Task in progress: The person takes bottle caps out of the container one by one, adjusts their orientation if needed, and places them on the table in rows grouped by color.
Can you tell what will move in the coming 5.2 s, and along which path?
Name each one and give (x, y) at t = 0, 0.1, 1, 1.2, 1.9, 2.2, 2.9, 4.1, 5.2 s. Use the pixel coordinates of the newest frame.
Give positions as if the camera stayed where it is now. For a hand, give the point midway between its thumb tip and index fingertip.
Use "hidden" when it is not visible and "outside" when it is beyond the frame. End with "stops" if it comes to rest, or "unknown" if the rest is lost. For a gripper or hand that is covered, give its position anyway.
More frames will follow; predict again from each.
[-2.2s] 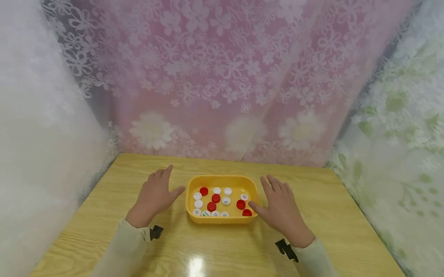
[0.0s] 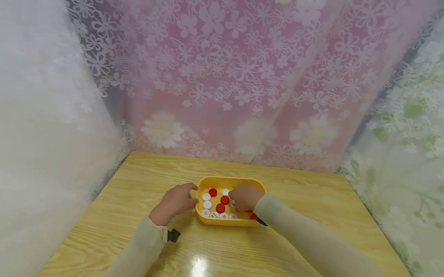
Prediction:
white bottle cap with QR code: (233, 203) (233, 204) (229, 193) (231, 193) (223, 220) (219, 227) (207, 248) (204, 250) (201, 243)
right hand: (239, 206) (239, 207) (233, 197) (231, 195) (225, 220) (222, 230) (210, 250) (206, 256) (206, 252)

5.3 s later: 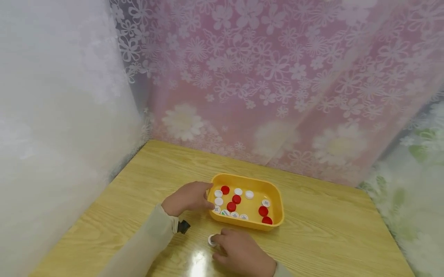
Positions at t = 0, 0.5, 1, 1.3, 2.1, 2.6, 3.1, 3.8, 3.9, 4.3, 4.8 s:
white bottle cap with QR code: (266, 202) (266, 202) (266, 202) (266, 202) (266, 202) (264, 203) (264, 202) (262, 202) (264, 192) (254, 192) (242, 219)
right hand: (217, 250) (216, 250) (232, 226) (252, 203) (272, 197) (271, 203) (271, 205) (270, 203) (268, 196) (258, 195) (244, 222)

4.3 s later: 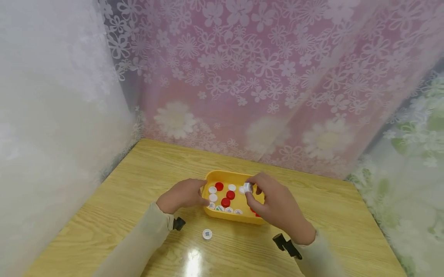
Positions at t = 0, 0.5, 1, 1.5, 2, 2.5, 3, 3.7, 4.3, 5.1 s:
white bottle cap with QR code: (248, 187) (236, 213) (222, 236) stops
right hand: (251, 189) (238, 216) (226, 237) (223, 237) (221, 238) (222, 238) (222, 238) (222, 237) (226, 227) (249, 184)

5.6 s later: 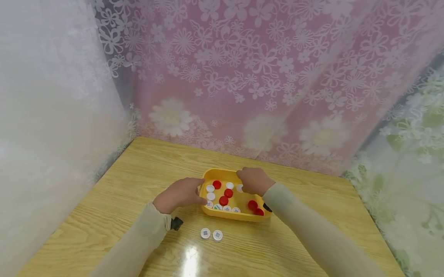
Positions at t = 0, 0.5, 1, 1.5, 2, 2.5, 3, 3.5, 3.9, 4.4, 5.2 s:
white bottle cap with red lettering: (240, 188) (239, 189) (238, 192) (235, 182) (237, 188) (241, 215) (236, 224) (236, 235) (232, 237) stops
right hand: (247, 186) (245, 190) (244, 196) (239, 186) (237, 190) (240, 215) (237, 226) (240, 237) (236, 238) (234, 240) (242, 203)

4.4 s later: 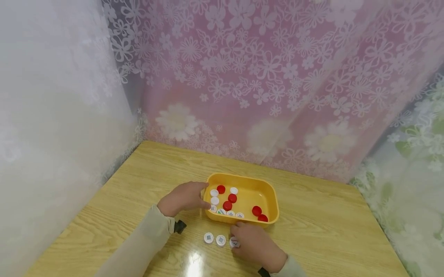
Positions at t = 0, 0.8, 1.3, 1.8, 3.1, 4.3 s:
right hand: (238, 244) (246, 207) (246, 213) (247, 214) (244, 215) (245, 209)

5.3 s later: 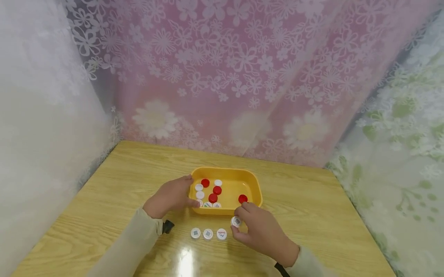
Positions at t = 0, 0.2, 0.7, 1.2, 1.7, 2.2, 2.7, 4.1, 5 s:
white bottle cap with QR code: (236, 222) (236, 230) (235, 233) stops
white bottle cap with QR code: (217, 205) (217, 205) (217, 205) (217, 205) (217, 205) (217, 205) (217, 205) (216, 203) (242, 217)
right hand: (239, 222) (241, 231) (239, 236) (237, 235) (236, 236) (238, 211) (228, 192) (222, 202) (246, 218)

